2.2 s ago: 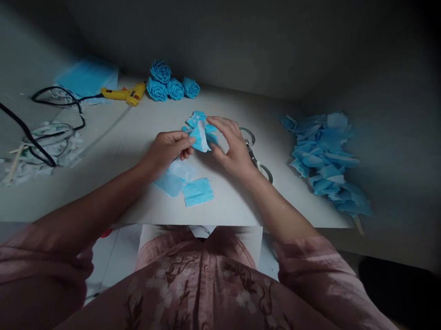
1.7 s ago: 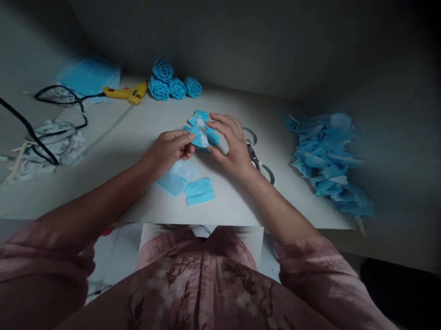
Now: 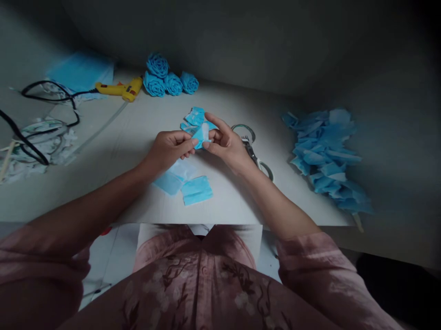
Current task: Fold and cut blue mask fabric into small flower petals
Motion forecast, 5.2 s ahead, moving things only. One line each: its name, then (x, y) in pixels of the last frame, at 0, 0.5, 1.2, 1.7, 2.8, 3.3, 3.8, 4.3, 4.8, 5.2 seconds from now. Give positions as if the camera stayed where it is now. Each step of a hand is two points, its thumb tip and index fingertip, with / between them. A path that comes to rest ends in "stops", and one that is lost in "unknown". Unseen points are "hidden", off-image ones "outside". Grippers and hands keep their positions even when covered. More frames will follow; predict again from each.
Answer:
folded blue mask fabric petal: (201, 136) (201, 139) (199, 140) (201, 149) (199, 148) (199, 142) (200, 144) (200, 145) (199, 144) (203, 141)
left hand: (199, 142)/(193, 151) (201, 146)/(195, 149) (198, 146)/(192, 151) (199, 152)/(194, 154) (205, 144)/(195, 150) (200, 144)/(193, 147) (198, 147)/(195, 149) (199, 147)/(195, 148) (200, 146)/(194, 147) (201, 143)/(193, 152)
right hand: (200, 143)/(201, 115) (198, 145)/(197, 119) (204, 133)/(203, 143) (196, 143)/(202, 144) (209, 142)/(198, 146) (213, 129)/(204, 118) (214, 124)/(204, 135) (203, 138)/(206, 143) (202, 143)/(204, 133) (204, 138)/(204, 125)

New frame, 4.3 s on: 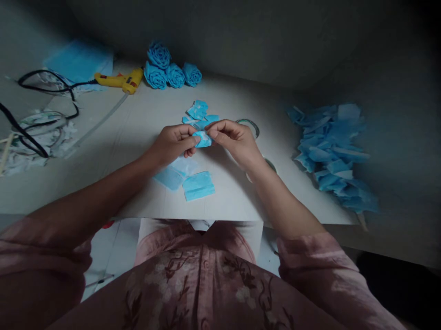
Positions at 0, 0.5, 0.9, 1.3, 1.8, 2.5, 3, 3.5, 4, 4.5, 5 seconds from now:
folded blue mask fabric petal: (203, 139) (202, 138) (205, 135) (203, 137) (202, 139) (201, 140) (199, 138) (202, 139) (199, 136) (198, 134) (195, 132)
right hand: (206, 131)/(208, 137) (204, 137)/(207, 127) (207, 132)/(206, 119) (207, 133)/(207, 119) (207, 137)/(204, 121) (203, 136)/(203, 121) (204, 138)/(202, 120) (206, 131)/(210, 135) (215, 124)/(204, 135) (215, 126)/(204, 128) (287, 76)/(258, 96)

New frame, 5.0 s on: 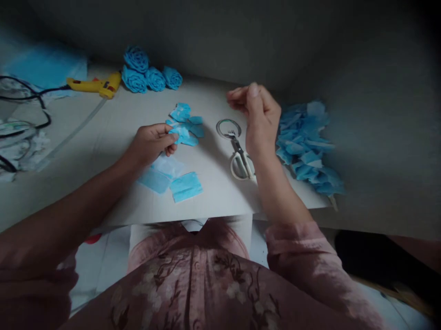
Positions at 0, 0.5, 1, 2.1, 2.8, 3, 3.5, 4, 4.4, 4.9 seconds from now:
folded blue mask fabric petal: (179, 135) (178, 134) (180, 135) (183, 135) (181, 135) (182, 135) (178, 135) (186, 138) (188, 137) (181, 134)
left hand: (181, 138)/(176, 142) (181, 136)/(176, 140) (180, 138)/(177, 142) (182, 139)/(173, 141) (180, 140)/(173, 144) (180, 140)/(174, 144) (182, 138)/(177, 140) (190, 142)/(182, 145) (187, 140)/(184, 144) (180, 137)/(177, 139)
right hand: (254, 80)/(233, 99) (243, 137)/(241, 139) (241, 140)/(239, 141) (196, 137)/(191, 142) (192, 137)/(189, 146) (191, 138)/(188, 147) (188, 145)/(178, 140) (190, 137)/(186, 114) (185, 138)/(183, 120) (187, 144)/(181, 126)

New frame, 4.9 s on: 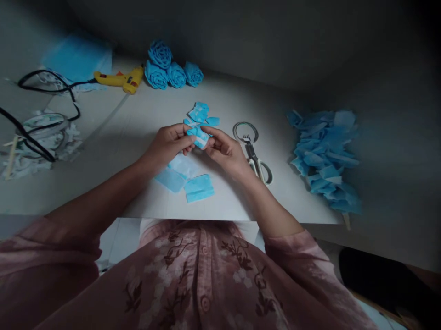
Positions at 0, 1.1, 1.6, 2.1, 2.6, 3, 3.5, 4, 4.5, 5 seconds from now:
folded blue mask fabric petal: (198, 138) (197, 137) (198, 139) (201, 146) (201, 149) (202, 151) (201, 149) (200, 146) (204, 150) (205, 145)
left hand: (197, 140)/(194, 142) (199, 141)/(198, 143) (197, 141)/(197, 148) (203, 146)/(196, 155) (204, 150)/(196, 158) (206, 151)/(195, 161) (205, 149)/(197, 157) (203, 143)/(197, 150) (208, 148)/(200, 155) (204, 155)/(197, 156)
right hand: (203, 149)/(199, 128) (263, 141)/(257, 137) (254, 142)/(249, 142) (260, 135)/(255, 138) (212, 148)/(206, 150) (214, 150)/(205, 150) (212, 149)/(205, 149) (214, 150)/(204, 139) (204, 153)/(202, 132) (214, 143)/(207, 129)

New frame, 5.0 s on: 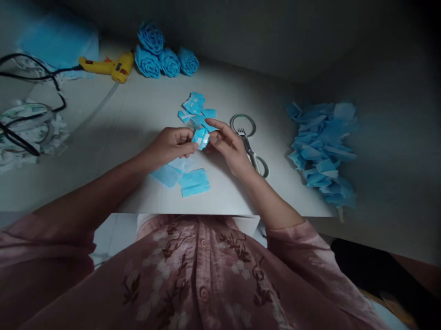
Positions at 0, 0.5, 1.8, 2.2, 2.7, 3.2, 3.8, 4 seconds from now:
folded blue mask fabric petal: (201, 138) (205, 142) (204, 142) (203, 138) (201, 143) (201, 140) (237, 112) (219, 104)
left hand: (199, 148)/(192, 150) (198, 142)/(193, 145) (198, 146)/(193, 146) (196, 141)/(191, 142) (200, 150)/(194, 149) (197, 146)/(192, 147) (182, 123)/(188, 124) (181, 123)/(187, 122)
right hand: (209, 136)/(202, 121) (206, 142)/(203, 121) (207, 141)/(204, 122) (210, 139)/(205, 122) (201, 147)/(198, 127) (206, 143)/(202, 123) (237, 110)/(238, 107) (232, 118)/(224, 104)

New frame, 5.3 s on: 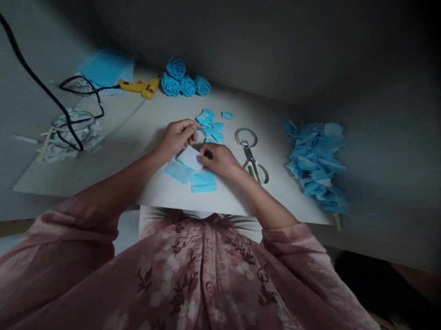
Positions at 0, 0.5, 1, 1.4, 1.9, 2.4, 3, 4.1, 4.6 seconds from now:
whitish mask fabric square: (190, 159) (217, 139) (215, 143) (212, 146) (207, 164) stops
left hand: (198, 126)/(201, 130) (207, 136)/(211, 129) (204, 142)/(206, 134) (193, 124)/(200, 125) (186, 118)/(192, 120) (179, 115)/(187, 116) (183, 118)/(188, 120) stops
right hand: (198, 157)/(201, 158) (220, 138)/(222, 143) (221, 135)/(222, 143) (217, 141)/(215, 144) (208, 150)/(209, 157) (230, 135)/(225, 139) (233, 134)/(225, 139) (264, 119)/(244, 128) (257, 135)/(252, 140)

